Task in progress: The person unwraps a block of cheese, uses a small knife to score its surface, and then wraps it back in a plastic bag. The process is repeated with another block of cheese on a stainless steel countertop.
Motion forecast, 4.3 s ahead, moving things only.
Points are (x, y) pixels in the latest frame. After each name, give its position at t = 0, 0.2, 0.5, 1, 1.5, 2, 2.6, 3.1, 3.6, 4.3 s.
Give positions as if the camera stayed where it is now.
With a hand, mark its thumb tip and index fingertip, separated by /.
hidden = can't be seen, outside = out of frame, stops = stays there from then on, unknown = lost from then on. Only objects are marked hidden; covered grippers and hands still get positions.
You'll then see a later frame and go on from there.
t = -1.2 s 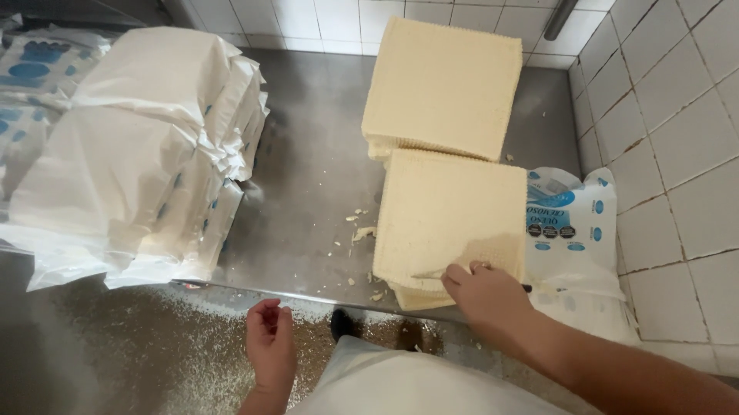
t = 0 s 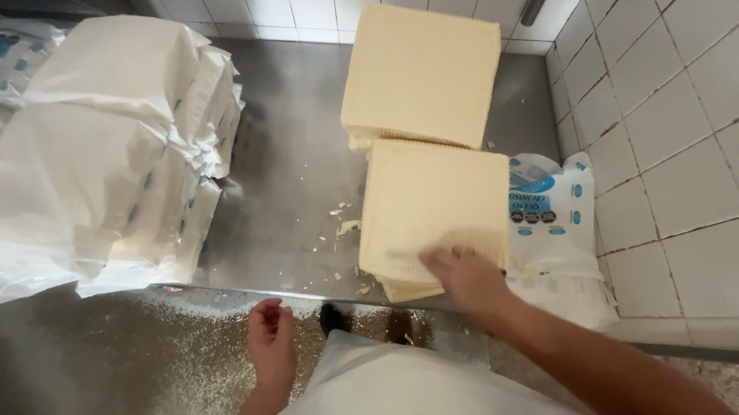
small knife: (411, 256) (399, 281) (431, 212) (472, 222) (486, 228) (451, 263) (468, 180) (457, 184) (483, 269) hidden
left hand: (288, 313)/(282, 303) (288, 314)/(282, 304) (291, 316)/(285, 308) (306, 311)/(301, 302) (312, 313)/(307, 305) (310, 312)/(305, 304) (316, 310)/(313, 301) (321, 310)/(317, 301) (309, 319)/(304, 310) (321, 310)/(317, 301)
right hand: (430, 259)/(420, 256) (413, 279)/(413, 292) (449, 220)/(446, 219) (502, 251)/(485, 229) (499, 228)/(500, 248) (484, 280)/(462, 263) (492, 201)/(476, 184) (490, 203)/(468, 187) (502, 287)/(490, 269) (459, 300)/(460, 310)

